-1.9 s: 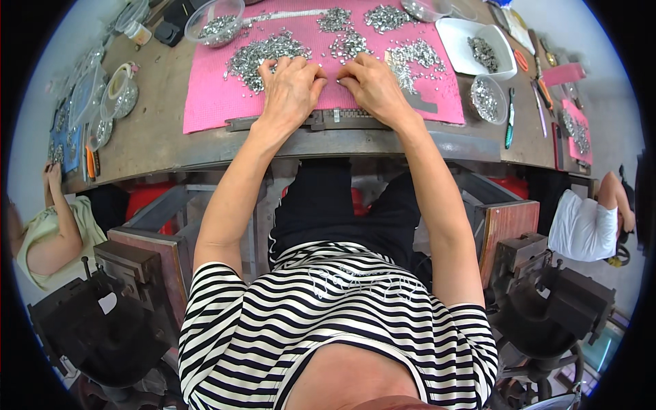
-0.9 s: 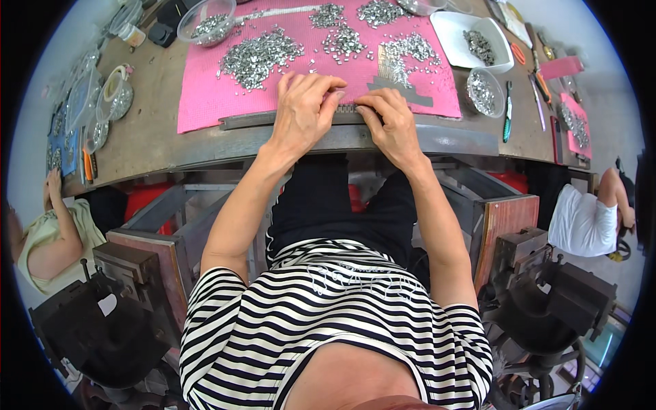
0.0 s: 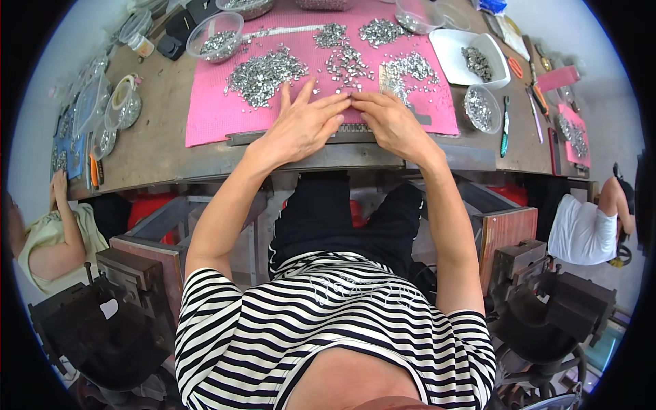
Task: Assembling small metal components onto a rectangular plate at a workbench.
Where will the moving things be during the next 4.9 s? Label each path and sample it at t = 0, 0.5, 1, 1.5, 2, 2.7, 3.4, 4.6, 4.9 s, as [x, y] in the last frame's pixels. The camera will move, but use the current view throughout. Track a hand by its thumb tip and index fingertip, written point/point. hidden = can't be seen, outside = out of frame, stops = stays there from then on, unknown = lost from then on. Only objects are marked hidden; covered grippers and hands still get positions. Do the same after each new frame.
left hand: [336, 118]/[344, 97] [329, 99]/[325, 93] [333, 97]/[324, 92] [334, 97]/[325, 90] [335, 96]/[327, 91] [330, 95]/[329, 91] [334, 96]/[327, 92] [365, 128]/[366, 120] [267, 134]/[256, 115]
right hand: [366, 113]/[357, 99] [369, 97]/[363, 87] [369, 106]/[372, 102] [366, 109]/[366, 104] [372, 112]/[374, 110] [364, 86]/[365, 82] [378, 101]/[380, 98] [390, 121]/[389, 117] [399, 119]/[400, 114]

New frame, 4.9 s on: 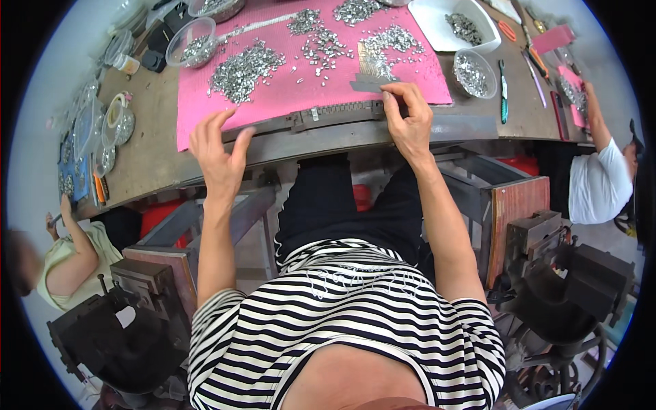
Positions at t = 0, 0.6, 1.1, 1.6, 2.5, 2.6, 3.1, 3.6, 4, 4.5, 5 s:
left hand: [253, 128]/[239, 111] [356, 124]/[353, 103] [344, 125]/[347, 106] [346, 127]/[347, 104] [345, 124]/[344, 101] [346, 124]/[343, 102] [347, 123]/[344, 99] [313, 59]/[314, 49] [311, 25]/[307, 22] [308, 23]/[305, 22] [341, 84]/[339, 80]
right hand: [386, 94]/[386, 89] [392, 95]/[395, 85] [390, 121]/[386, 119] [357, 31]/[358, 27] [381, 107]/[384, 103] [374, 112]/[377, 108] [373, 115]/[371, 107] [362, 52]/[357, 48] [321, 26]/[322, 21] [351, 76]/[355, 72] [355, 83]/[357, 77]

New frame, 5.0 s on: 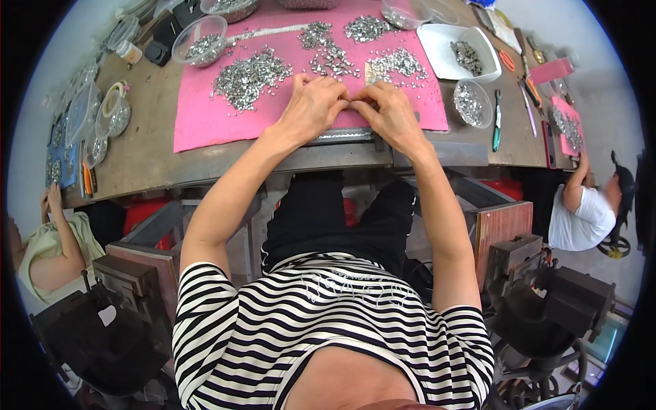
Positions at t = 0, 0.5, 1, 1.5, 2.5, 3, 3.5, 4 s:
left hand: [344, 102]/[343, 98] [336, 107]/[334, 100] [338, 105]/[335, 100] [331, 103]/[330, 99] [347, 122]/[345, 117] [352, 130]/[352, 125] [344, 146]/[350, 117] [338, 142]/[343, 112]
right hand: [358, 102]/[361, 97] [356, 105]/[361, 99] [364, 108]/[367, 103] [367, 129]/[368, 127] [360, 108]/[365, 105] [373, 121]/[376, 120] [366, 127]/[369, 126] [360, 129]/[361, 127]

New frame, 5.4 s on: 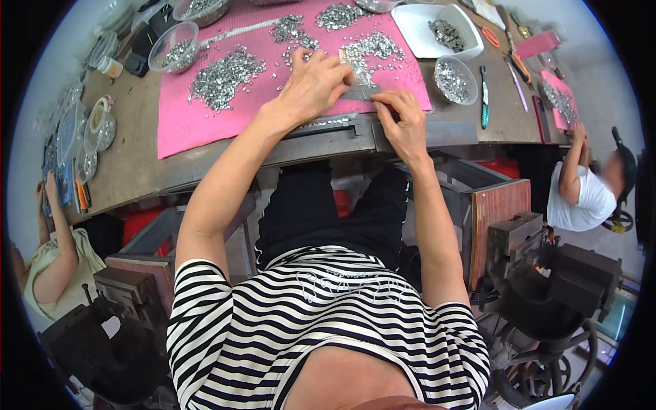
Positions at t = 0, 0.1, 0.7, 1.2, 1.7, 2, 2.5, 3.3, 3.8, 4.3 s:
thin metal pin: hidden hidden hidden hidden [320, 99] [319, 104] [337, 119] hidden hidden hidden
left hand: [343, 87]/[347, 80] [345, 83]/[348, 76] [337, 79]/[338, 76] [342, 84]/[344, 80] [313, 100]/[312, 93] [311, 104]/[307, 98] [328, 118]/[327, 111] [328, 122]/[328, 116] [331, 125]/[329, 116] [324, 131]/[323, 107]
right hand: [379, 103]/[376, 96] [378, 103]/[375, 97] [358, 97]/[356, 88] [355, 109]/[355, 107] [346, 116]/[347, 114] [347, 117]/[348, 115] [346, 121]/[346, 114] [370, 105]/[370, 98] [360, 97]/[364, 94] [344, 117]/[346, 114]

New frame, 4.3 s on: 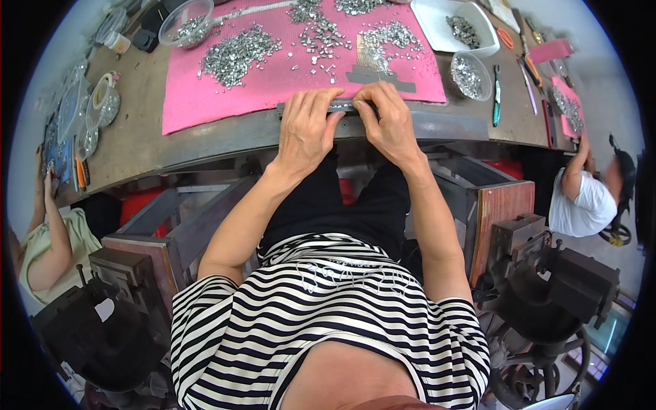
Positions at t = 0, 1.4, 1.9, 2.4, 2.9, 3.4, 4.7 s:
slotted rectangular metal jig: [328, 108] [329, 115] [329, 115] [321, 112] [314, 109] [313, 111] [332, 111]
left hand: [338, 114]/[339, 90] [299, 79]/[298, 74] [297, 82]/[296, 77] [302, 84]/[302, 79] [295, 85]/[293, 80] [309, 107]/[307, 101] [235, 48]/[249, 35]
right hand: [359, 102]/[362, 99] [307, 60]/[308, 54] [338, 71]/[341, 67] [335, 89]/[336, 83] [326, 107]/[328, 101] [326, 107]/[328, 101] [375, 87]/[370, 81]

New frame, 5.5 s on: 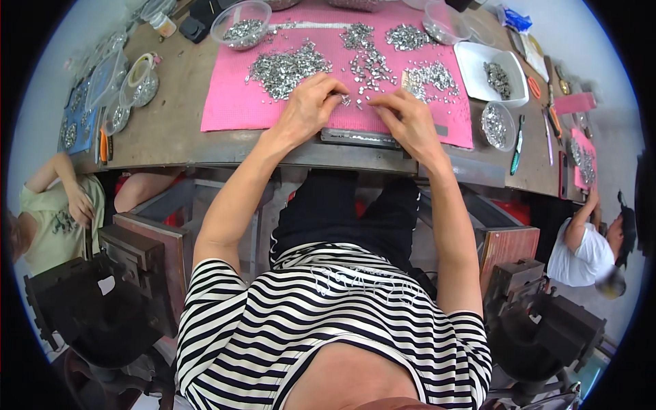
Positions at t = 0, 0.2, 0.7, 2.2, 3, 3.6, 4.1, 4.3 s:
left hand: [340, 99]/[344, 94] [330, 102]/[334, 97] [322, 102]/[319, 97] [357, 135]/[358, 129] [326, 91]/[328, 85] [326, 92]/[325, 87] [312, 97]/[312, 93] [314, 99]/[312, 95]
right hand: [379, 109]/[373, 100] [367, 103]/[362, 94] [360, 107]/[359, 102] [370, 137]/[373, 132] [352, 95]/[349, 89] [379, 130]/[381, 123] [377, 138]/[376, 132] [377, 143]/[375, 137]

